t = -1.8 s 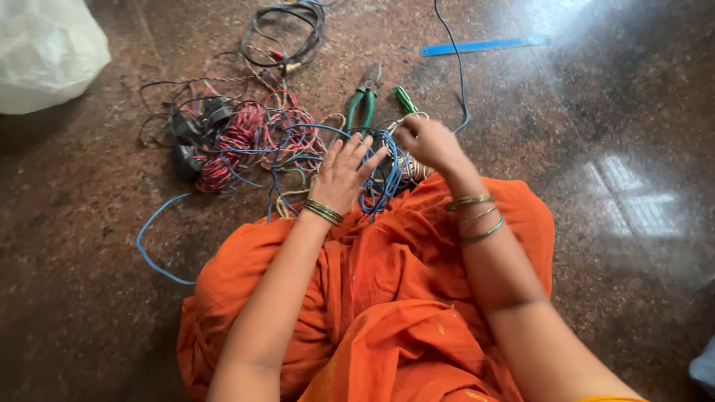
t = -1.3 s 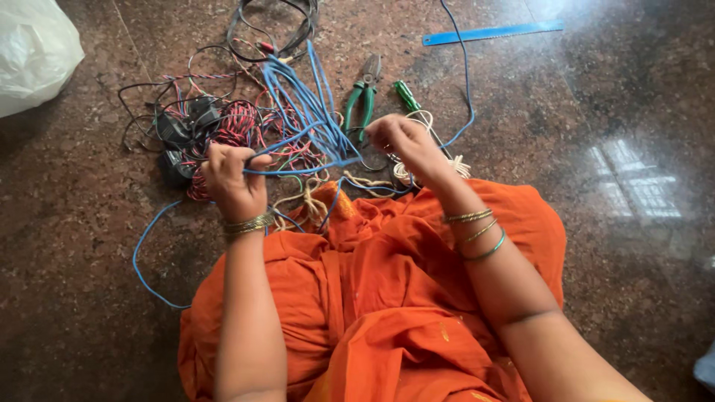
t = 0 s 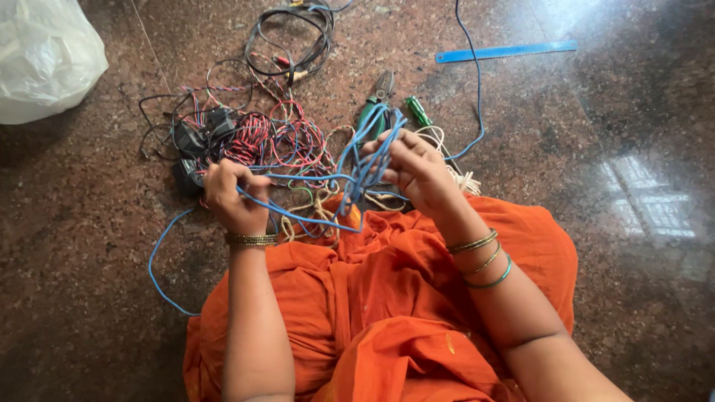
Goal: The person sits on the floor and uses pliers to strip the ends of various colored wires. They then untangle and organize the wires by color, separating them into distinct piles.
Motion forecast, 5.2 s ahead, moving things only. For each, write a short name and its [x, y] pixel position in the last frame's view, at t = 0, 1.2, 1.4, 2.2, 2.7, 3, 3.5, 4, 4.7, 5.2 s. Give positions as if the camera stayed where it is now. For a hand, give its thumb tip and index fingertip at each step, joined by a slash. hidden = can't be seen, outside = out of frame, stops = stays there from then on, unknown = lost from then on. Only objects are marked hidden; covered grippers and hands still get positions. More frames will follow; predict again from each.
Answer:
long blue wire: [355, 176] [319, 148] [330, 172] [348, 176] [316, 183] [315, 180] [308, 177] [344, 164] [375, 164] [379, 161]
left hand: [266, 171]/[246, 180] [305, 173]/[281, 155] [332, 195]/[309, 166] [311, 189]/[276, 169] [156, 159]/[152, 162] [227, 150]/[216, 146] [241, 170]/[256, 166] [259, 170]/[257, 172] [84, 191]/[110, 210] [312, 204]/[230, 187]
right hand: [404, 137]/[387, 136] [407, 148]/[399, 149] [415, 136]/[415, 128] [503, 91]/[482, 107] [686, 127]/[657, 120] [596, 88]/[592, 79] [343, 194]/[336, 154] [435, 125]/[439, 119] [660, 90]/[623, 131] [514, 105]/[520, 144]

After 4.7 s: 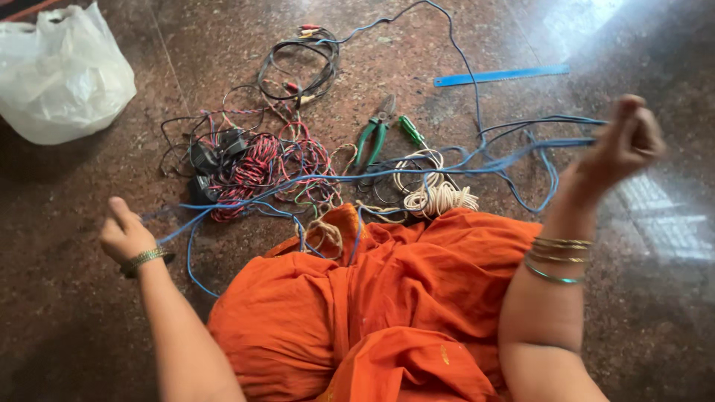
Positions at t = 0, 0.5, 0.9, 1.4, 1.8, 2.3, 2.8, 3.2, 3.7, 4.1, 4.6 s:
long blue wire: [374, 174] [380, 170] [330, 197] [316, 204] [345, 188] [354, 209] [359, 217] [323, 267] [246, 246] [275, 286] [284, 215]
left hand: [112, 199]/[133, 218] [310, 204]/[237, 185] [304, 187]/[299, 192] [222, 185]/[223, 188] [272, 194]/[241, 193] [174, 172]/[157, 181] [215, 259]/[229, 240] [285, 313]/[285, 310] [23, 270]/[23, 273] [101, 247]/[91, 248] [137, 301]/[115, 277]
right hand: [637, 98]/[608, 139] [496, 114]/[506, 150] [363, 218]/[377, 202] [400, 177]/[399, 171] [531, 84]/[529, 89] [657, 124]/[626, 119] [562, 76]/[547, 87] [531, 76]/[525, 85] [425, 223]/[426, 222] [450, 361]/[435, 356] [415, 164]/[432, 158]

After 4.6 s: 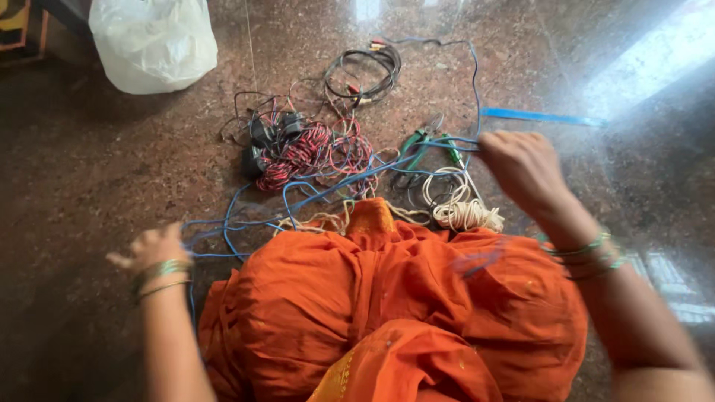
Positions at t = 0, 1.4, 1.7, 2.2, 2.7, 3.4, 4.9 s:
long blue wire: [341, 182] [358, 144] [353, 122] [397, 150] [392, 122] [418, 138] [358, 153]
left hand: [192, 234]/[180, 209] [326, 132]/[323, 131] [300, 107]/[291, 102] [394, 148]/[378, 142] [384, 139]/[373, 142] [410, 127]/[412, 121] [420, 170]/[412, 176]
right hand: [472, 154]/[487, 152] [406, 203]/[403, 203] [436, 156]/[448, 160] [418, 161]/[420, 172] [489, 105]/[481, 94] [415, 146]/[408, 142] [543, 85]/[527, 90]

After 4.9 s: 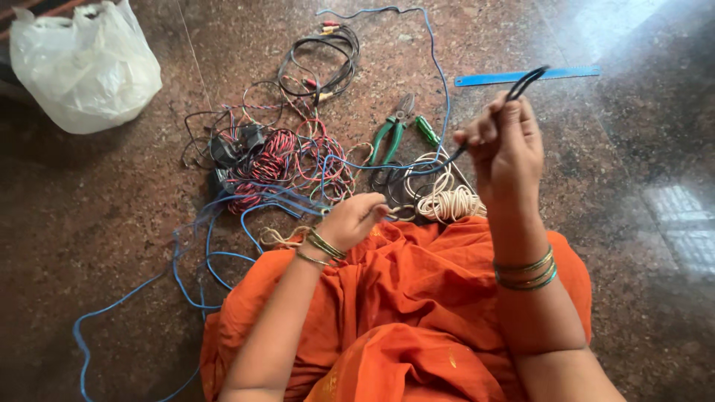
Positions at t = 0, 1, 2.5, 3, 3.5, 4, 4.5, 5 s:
long blue wire: [313, 207] [379, 243] [357, 254] [333, 237] [334, 238] [347, 228] [335, 230] [350, 185]
left hand: [388, 207]/[384, 207] [474, 228]/[468, 222] [351, 261]/[338, 255] [329, 239]/[321, 246] [329, 245]/[327, 249] [323, 247]/[317, 255] [305, 267]/[306, 280] [337, 193]/[350, 199]
right hand: [510, 104]/[491, 112] [511, 115]/[496, 123] [375, 252]/[368, 252] [356, 231]/[352, 226] [356, 236]/[349, 227] [388, 221]/[386, 211] [375, 211]/[371, 204] [378, 197]/[359, 173]

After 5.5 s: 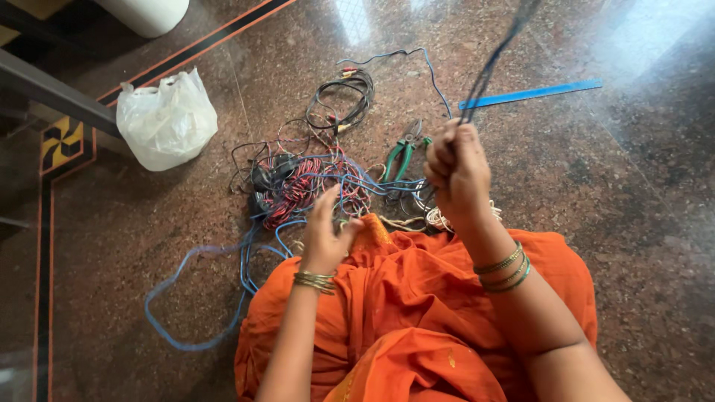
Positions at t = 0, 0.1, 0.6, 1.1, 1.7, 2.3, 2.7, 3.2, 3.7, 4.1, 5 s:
long blue wire: [374, 188] [383, 193] [408, 234] [427, 232] [400, 194] [448, 281] [445, 268] [430, 219] [406, 145] [390, 197] [473, 235]
left hand: [363, 216]/[342, 178] [389, 229]/[361, 174] [467, 243]/[464, 237] [395, 236]/[387, 232] [367, 213]/[362, 211] [430, 300]/[420, 303] [428, 286]/[426, 288] [407, 236]/[405, 229] [397, 169]/[398, 167] [334, 211]/[325, 185] [466, 250]/[459, 254]
right hand: [461, 126]/[447, 142] [467, 132]/[452, 147] [609, 157]/[564, 158] outside/[705, 169] [545, 110]/[500, 104] [676, 115]/[636, 110] [640, 87]/[607, 96] outside/[681, 108] [403, 149]/[386, 159] [517, 100]/[494, 127] [607, 129]/[557, 147]

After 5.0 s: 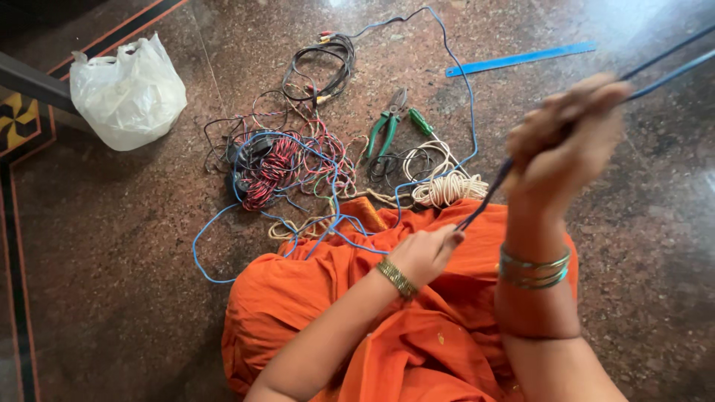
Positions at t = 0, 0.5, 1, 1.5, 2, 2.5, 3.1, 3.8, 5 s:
long blue wire: [467, 221] [433, 197] [400, 119] [421, 205] [444, 211] [375, 170] [370, 228] [359, 158] [473, 98]
left hand: [459, 234]/[452, 237] [418, 209]/[421, 204] [376, 169]/[381, 164] [385, 234]/[380, 176] [362, 202]/[362, 200] [162, 144]/[154, 150] [236, 253]/[216, 234] [67, 187]/[88, 192] [403, 65]/[383, 38]
right hand: [618, 107]/[560, 127] [591, 84]/[539, 111] [397, 121]/[390, 123] [590, 77]/[567, 103] outside outside/[713, 155] outside/[695, 136] [622, 67]/[617, 56] [511, 85]/[510, 103]

